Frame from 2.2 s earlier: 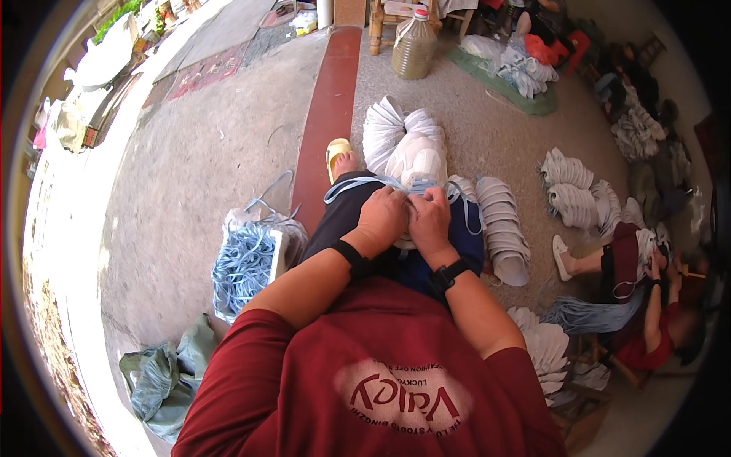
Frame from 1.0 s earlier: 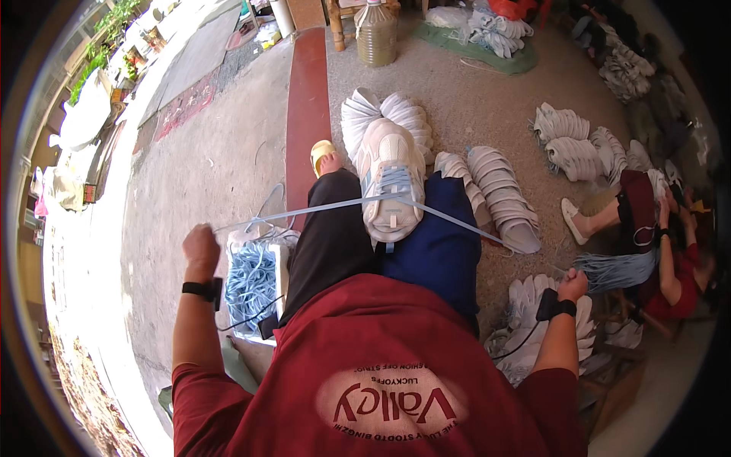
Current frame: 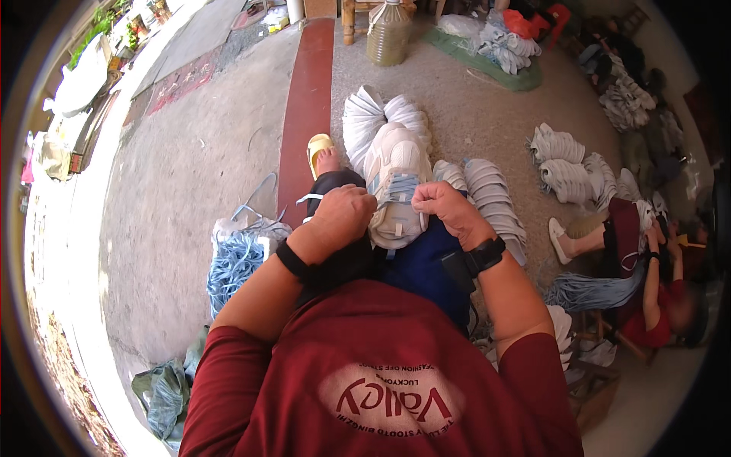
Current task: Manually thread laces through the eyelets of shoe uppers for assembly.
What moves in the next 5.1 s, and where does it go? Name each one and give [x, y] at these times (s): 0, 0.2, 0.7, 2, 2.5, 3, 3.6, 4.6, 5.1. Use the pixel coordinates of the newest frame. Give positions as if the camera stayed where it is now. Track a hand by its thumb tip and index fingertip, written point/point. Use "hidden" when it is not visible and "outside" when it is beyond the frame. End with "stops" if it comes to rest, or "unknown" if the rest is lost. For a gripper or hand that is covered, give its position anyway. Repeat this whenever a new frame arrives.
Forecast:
left hand: [371, 212]/[367, 213] [377, 254]/[367, 251] [392, 196]/[391, 195] [389, 225]/[389, 213] [386, 218]/[393, 209] [382, 202]/[377, 199] [374, 221]/[367, 224] [384, 208]/[377, 206] [387, 198]/[385, 196]
right hand: [415, 204]/[415, 205] [419, 204]/[419, 199] [410, 204]/[418, 202] [417, 203]/[419, 201] [416, 199]/[420, 203] [424, 207]/[428, 203] [420, 209]/[426, 199] [407, 290]/[415, 286] [427, 286]/[433, 282]

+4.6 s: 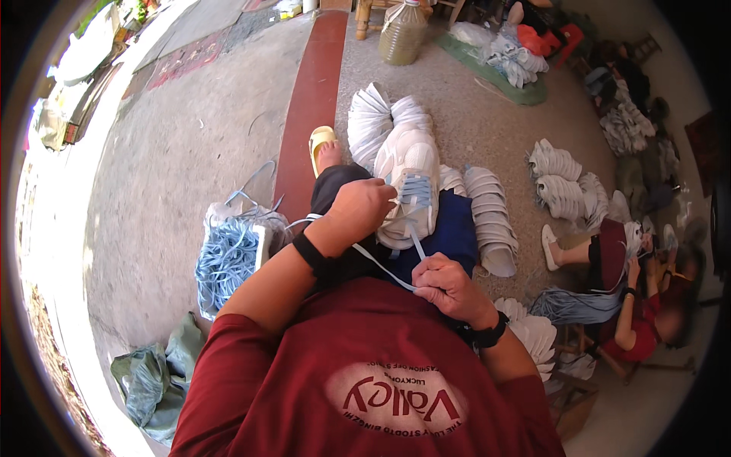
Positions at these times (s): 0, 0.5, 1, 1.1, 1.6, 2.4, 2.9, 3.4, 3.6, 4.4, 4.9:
left hand: [393, 208]/[386, 204] [395, 197]/[393, 195] [404, 203]/[396, 198] [403, 206]/[396, 199] [399, 219]/[399, 191] [326, 202]/[325, 198] [221, 194]/[223, 194] [185, 229]/[184, 231] [220, 214]/[220, 219] [381, 195]/[376, 198] [389, 193]/[386, 198]
right hand: [413, 291]/[421, 287] [431, 288]/[438, 285] [461, 267]/[468, 274] [472, 252]/[477, 264] [516, 239]/[511, 255] [433, 215]/[437, 210] [481, 294]/[489, 302] [555, 309]/[555, 308] [536, 309]/[538, 311] [431, 203]/[436, 207] [425, 208]/[432, 209]

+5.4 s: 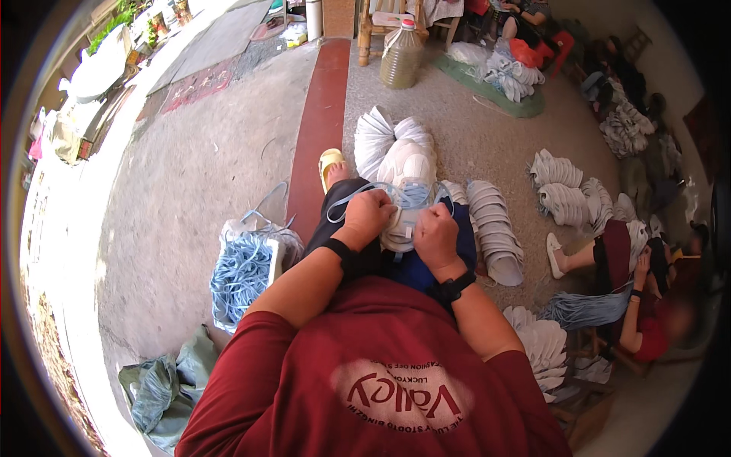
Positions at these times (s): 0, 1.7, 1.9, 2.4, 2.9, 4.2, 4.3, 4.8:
left hand: [393, 205]/[387, 209] [302, 228]/[301, 228] [288, 243]/[285, 241] [340, 226]/[342, 220] [280, 229]/[280, 228] [413, 228]/[410, 229] [412, 224]/[409, 226] [418, 222]/[416, 219]
right hand: [425, 219]/[425, 218] [522, 247]/[520, 247] [525, 261]/[523, 263] [494, 278]/[496, 274] [533, 248]/[534, 249] [425, 215]/[431, 219] [427, 215]/[433, 218] [422, 224]/[425, 225]

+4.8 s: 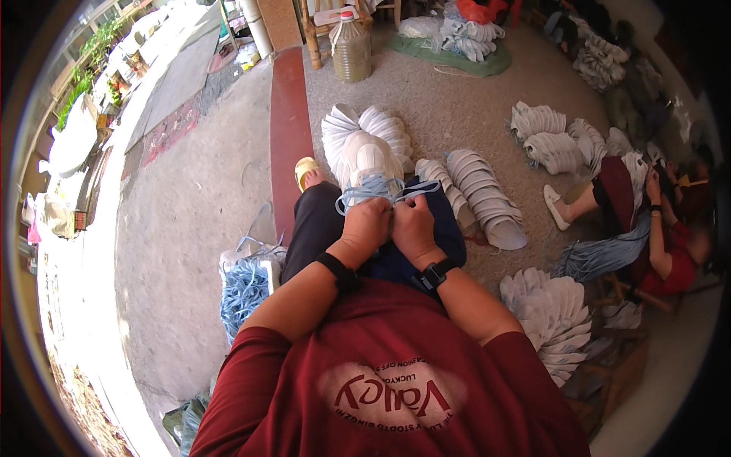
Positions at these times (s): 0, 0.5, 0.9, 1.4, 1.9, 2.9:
left hand: [388, 212]/[386, 209] [396, 208]/[393, 205] [397, 215]/[392, 212] [396, 219]/[393, 215] [340, 204]/[341, 204] [354, 207]/[349, 204]
right hand: [393, 212]/[397, 213] [402, 207]/[404, 209] [406, 207]/[409, 210] [406, 206]/[408, 209] [373, 219]/[374, 216] [371, 219]/[365, 210]

